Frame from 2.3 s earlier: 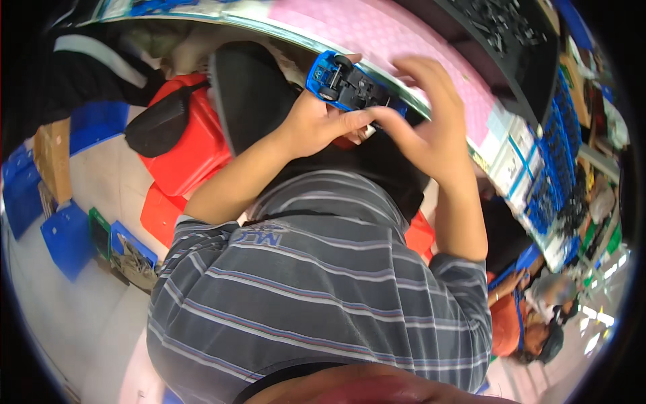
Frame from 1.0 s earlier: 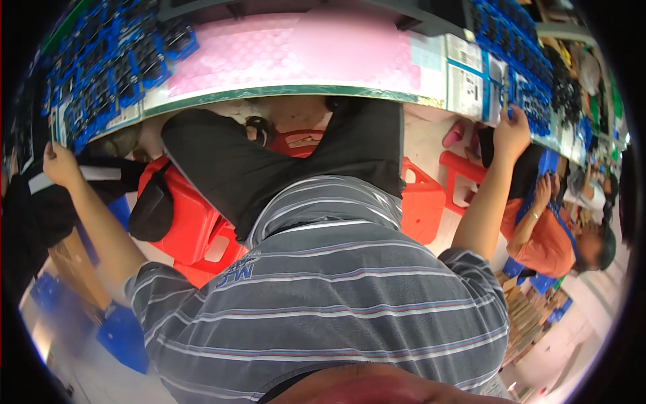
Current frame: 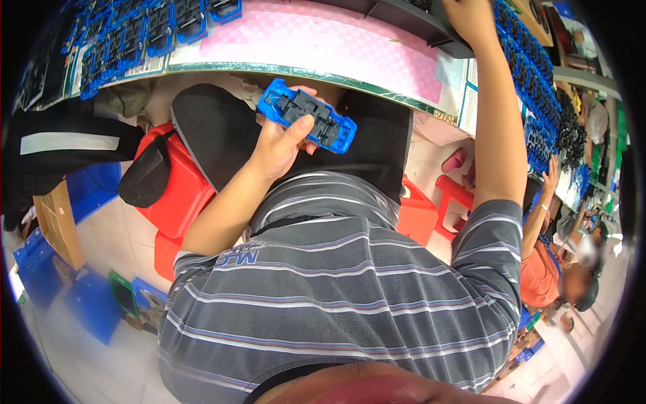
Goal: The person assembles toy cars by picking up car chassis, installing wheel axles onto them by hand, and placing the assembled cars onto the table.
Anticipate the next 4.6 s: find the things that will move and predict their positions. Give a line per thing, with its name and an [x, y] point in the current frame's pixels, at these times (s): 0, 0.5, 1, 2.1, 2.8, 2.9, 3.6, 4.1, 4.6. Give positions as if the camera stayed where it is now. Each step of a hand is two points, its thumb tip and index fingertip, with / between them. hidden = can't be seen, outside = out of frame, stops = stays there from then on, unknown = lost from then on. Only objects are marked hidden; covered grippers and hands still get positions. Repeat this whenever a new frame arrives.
blue toy car chassis: [307, 116] [319, 86] [310, 94] [296, 96] [169, 102] [124, 105] [83, 69] [97, 58] hidden
blue toy car chassis: hidden hidden hidden hidden hidden hidden [504, 103] [482, 103] [315, 108]
axle with black wheels: hidden [347, 93] [338, 102] [332, 102] [202, 100] [148, 99] hidden hidden hidden
axle with black wheels: hidden hidden hidden [353, 41] [152, 97] [105, 107] hidden hidden hidden
left hand: [308, 119]/[313, 92] [331, 94]/[324, 78] [319, 102]/[310, 77] [321, 106]/[320, 97] [169, 102]/[165, 89] [115, 111]/[115, 98] [77, 69]/[81, 70] [196, 52]/[195, 50] [331, 124]/[331, 99]
right hand: outside [350, 116]/[358, 79] outside [345, 60]/[354, 28] [380, 47]/[384, 43] [395, 47]/[396, 46] [494, 112]/[502, 107] [467, 131]/[475, 124] outside

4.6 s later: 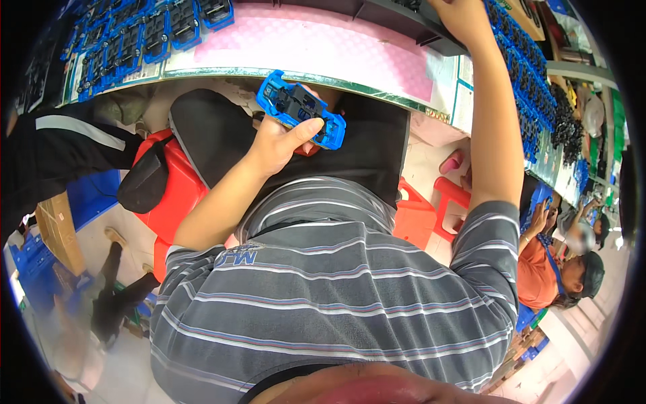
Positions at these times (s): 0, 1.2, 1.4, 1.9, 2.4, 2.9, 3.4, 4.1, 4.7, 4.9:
blue toy car chassis: [301, 110] [295, 94] [296, 96] [293, 97] [301, 101] [287, 110] [120, 116] [66, 101] [75, 89] [75, 89]
axle with black wheels: hidden [323, 101] [323, 103] [319, 103] [328, 110] [312, 119] [148, 110] hidden hidden hidden
axle with black wheels: hidden hidden hidden hidden [303, 77] [265, 99] [105, 119] hidden hidden hidden
left hand: [317, 124]/[317, 100] [305, 99]/[299, 70] [305, 103]/[301, 73] [302, 101]/[295, 74] [318, 109]/[311, 88] [301, 124]/[289, 86] [117, 122]/[116, 105] [62, 97]/[67, 97] [69, 100]/[65, 100] [109, 119]/[107, 113]
right hand: outside [333, 93]/[338, 84] outside outside [302, 72]/[304, 59] [326, 48]/[331, 43] [357, 47]/[359, 46] [354, 48]/[356, 46] [370, 60]/[371, 57] [468, 94]/[472, 90]

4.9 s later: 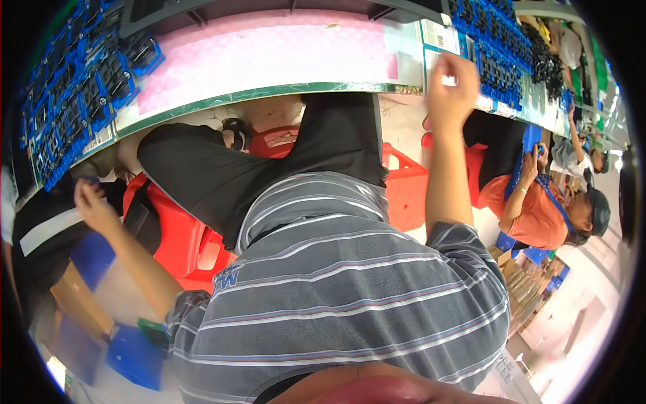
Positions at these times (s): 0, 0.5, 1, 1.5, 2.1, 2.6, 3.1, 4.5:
blue toy car chassis: [481, 67] [480, 69] [310, 122] [251, 136] [261, 131] [244, 121] [234, 131] [240, 126]
left hand: [87, 184]/[84, 178] [192, 122]/[197, 114] [301, 119]/[312, 95] [246, 131]/[254, 103] [260, 122]/[266, 103] [251, 124]/[254, 100] [243, 128]/[248, 107] [272, 137]/[254, 113]
right hand: [440, 61]/[443, 55] [481, 91]/[486, 84] [359, 144]/[352, 132] outside outside [298, 132]/[300, 110] outside [231, 139]/[226, 96]

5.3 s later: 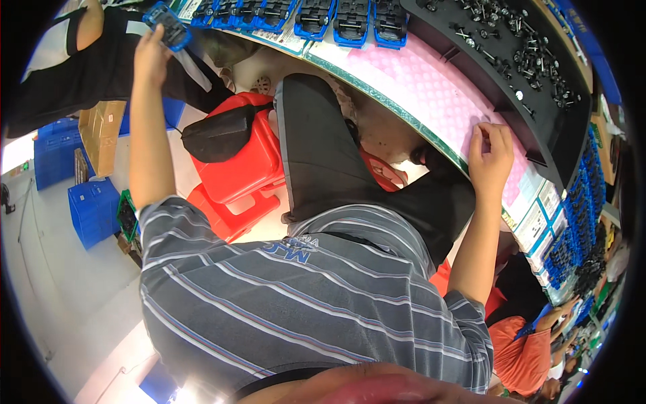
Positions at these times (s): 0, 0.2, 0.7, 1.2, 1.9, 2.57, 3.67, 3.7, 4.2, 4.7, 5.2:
blue toy car chassis: [168, 27] [167, 12] outside hidden hidden hidden hidden hidden hidden hidden hidden
blue toy car chassis: hidden hidden hidden [558, 239] [453, 181] [417, 157] [423, 152] [423, 153] [427, 157] [410, 153] [209, 47]
axle with black wheels: hidden hidden hidden hidden hidden hidden [440, 173] [440, 173] [442, 178] [425, 177] [228, 59]
axle with black wheels: hidden hidden hidden hidden hidden hidden hidden hidden [483, 148] [400, 137] [191, 35]
left hand: [162, 25]/[168, 23] [164, 8]/[172, 4] outside [202, 59]/[204, 52] [456, 188]/[464, 170] [424, 166]/[430, 146] [430, 163]/[440, 143] [430, 163]/[440, 143] [434, 168]/[437, 159] [419, 175]/[423, 159] [194, 48]/[204, 42]
right hand: [480, 130]/[483, 127] [479, 130]/[482, 127] [480, 134]/[484, 133] [550, 242]/[556, 248] [456, 234]/[473, 224] [557, 117]/[557, 106] [547, 124]/[555, 119] [546, 124]/[553, 118] [471, 165]/[499, 145] [428, 159]/[453, 133] [490, 132]/[493, 131]

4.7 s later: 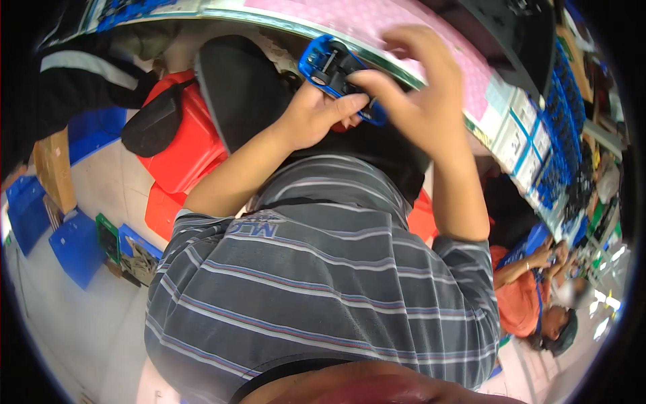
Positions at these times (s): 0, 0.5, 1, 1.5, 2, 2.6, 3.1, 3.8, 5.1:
blue toy car chassis: [344, 79] [117, 40] [94, 21] [100, 21] [106, 19] [87, 60] [265, 74] [314, 93] [81, 37]
axle with black wheels: [369, 102] [137, 44] hidden hidden hidden hidden [303, 56] [369, 88] hidden
axle with black wheels: [328, 63] [97, 36] hidden hidden hidden hidden [236, 86] [284, 98] hidden
left hand: [361, 100]/[363, 83] [102, 46]/[111, 37] [89, 15]/[97, 13] [92, 12]/[98, 12] [104, 12]/[106, 20] [72, 71]/[76, 69] [232, 73]/[241, 60] [255, 115]/[276, 66] [94, 23]/[92, 32]
right hand: [362, 76]/[387, 40] [442, 45]/[445, 44] [445, 48]/[447, 48] [444, 47]/[447, 46] [444, 46]/[449, 46] [422, 41]/[423, 38] [283, 100]/[280, 32] [330, 127]/[349, 51] [406, 34]/[412, 20]

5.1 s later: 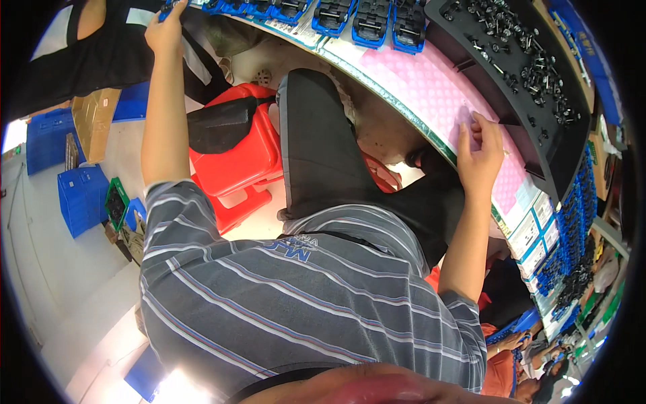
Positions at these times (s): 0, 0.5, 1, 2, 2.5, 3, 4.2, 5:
blue toy car chassis: [169, 7] hidden hidden [195, 6] [198, 6] hidden hidden hidden
blue toy car chassis: hidden hidden hidden hidden hidden hidden [449, 192] [422, 154]
left hand: outside/[180, 8] outside outside/[208, 4] [212, 0]/outside [214, 1]/outside [253, 59]/[243, 50] [452, 200]/[460, 185] [425, 163]/[433, 141]
right hand: [469, 127]/[476, 116] [464, 127]/[471, 116] [462, 126]/[468, 116] [462, 126]/[468, 117] [461, 127]/[467, 117] [463, 135]/[469, 127] [459, 237]/[473, 234] [540, 130]/[550, 118]

